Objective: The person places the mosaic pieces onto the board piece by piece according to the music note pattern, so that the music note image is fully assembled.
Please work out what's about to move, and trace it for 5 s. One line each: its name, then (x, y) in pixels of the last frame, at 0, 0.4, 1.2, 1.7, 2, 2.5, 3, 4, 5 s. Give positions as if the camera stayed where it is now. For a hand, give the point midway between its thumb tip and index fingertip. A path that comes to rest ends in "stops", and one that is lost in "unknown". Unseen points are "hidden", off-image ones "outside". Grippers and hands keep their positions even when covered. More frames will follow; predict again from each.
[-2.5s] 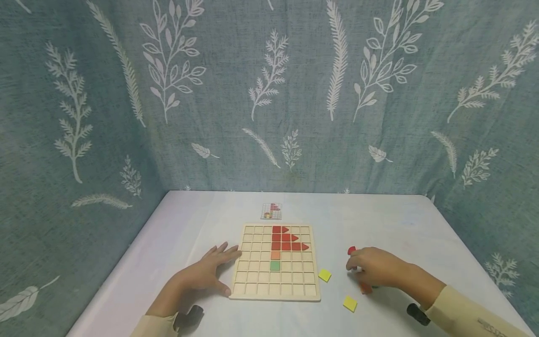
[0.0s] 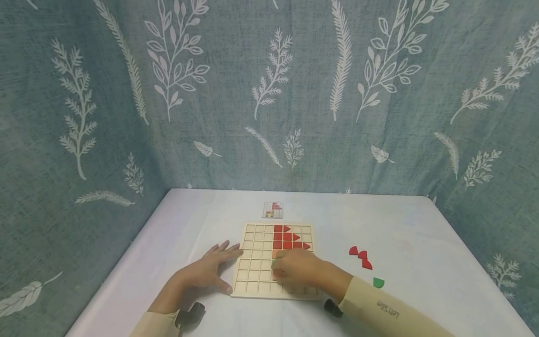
red quarter-circle tile: (367, 264) (367, 264) (367, 264) (367, 264) (367, 264) (367, 264) (367, 264) (349, 270) (332, 264)
right hand: (270, 275) (270, 277) (272, 277) (275, 278) (291, 270) (328, 267) (357, 267) (344, 272) (322, 268)

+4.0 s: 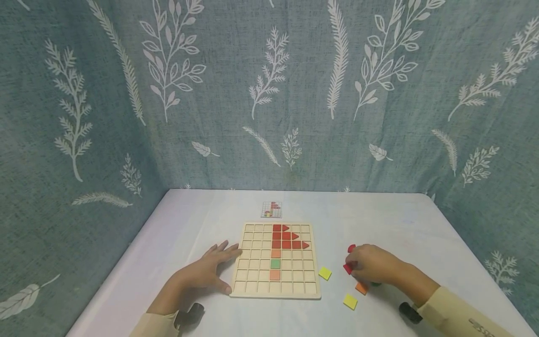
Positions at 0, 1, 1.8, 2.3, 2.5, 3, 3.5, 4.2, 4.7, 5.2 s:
red quarter-circle tile: (348, 269) (331, 263) (289, 276) (274, 286) stops
right hand: (343, 270) (321, 267) (284, 280) (269, 288) (269, 287) (267, 290) (265, 291) (306, 266) (346, 250) (351, 252)

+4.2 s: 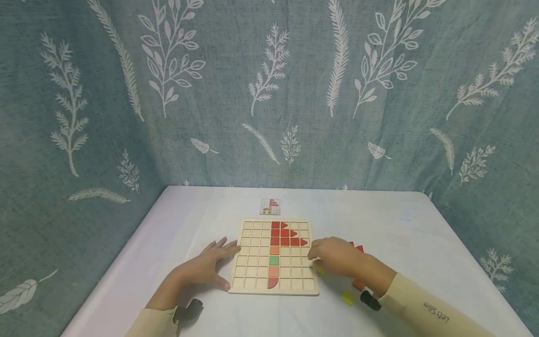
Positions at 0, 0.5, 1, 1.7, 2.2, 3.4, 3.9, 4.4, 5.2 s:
red quarter-circle tile: (360, 248) (359, 249) (359, 249) (364, 250) (362, 249) (337, 246) (316, 247) (294, 251) (268, 256)
right hand: (305, 263) (344, 247) (349, 249) (355, 252) (352, 253) (327, 251) (307, 252) (286, 256) (264, 258)

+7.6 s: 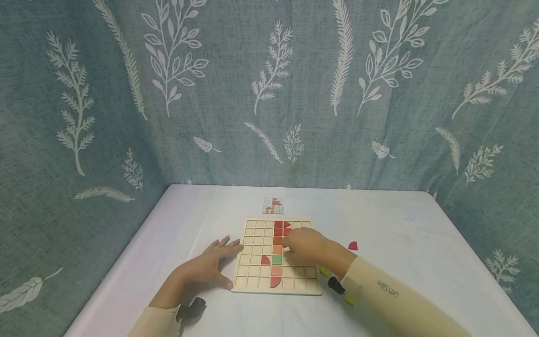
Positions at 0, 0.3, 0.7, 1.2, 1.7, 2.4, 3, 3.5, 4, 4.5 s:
red quarter-circle tile: (353, 246) (353, 246) (353, 246) (353, 246) (353, 246) (346, 243) (317, 246) (285, 252) (266, 258) (255, 260)
right hand: (279, 252) (307, 246) (332, 246) (346, 247) (346, 248) (339, 247) (310, 249) (279, 255) (261, 260) (251, 261)

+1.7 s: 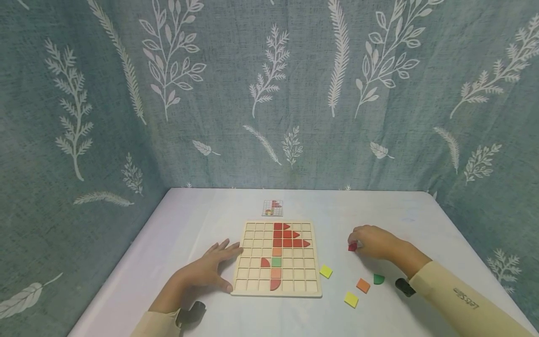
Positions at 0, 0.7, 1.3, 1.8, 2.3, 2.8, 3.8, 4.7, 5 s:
red quarter-circle tile: (353, 247) (346, 244) (316, 247) (284, 254) (265, 260) (255, 262) stops
right hand: (346, 250) (338, 248) (310, 250) (279, 258) (260, 263) (251, 263) (253, 263) (281, 254) (303, 254)

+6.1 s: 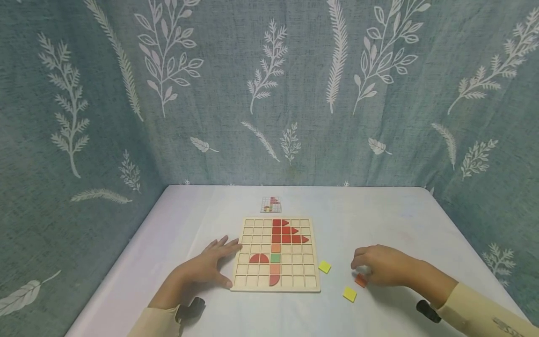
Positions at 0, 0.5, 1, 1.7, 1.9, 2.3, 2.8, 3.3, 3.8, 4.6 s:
yellow square tile: (349, 294) (349, 294) (349, 295) (335, 284) (318, 271) (284, 261) (267, 266) (262, 269) stops
right hand: (351, 271) (350, 279) (343, 287) (327, 284) (310, 272) (277, 264) (263, 269) (258, 273) (259, 272) (261, 266)

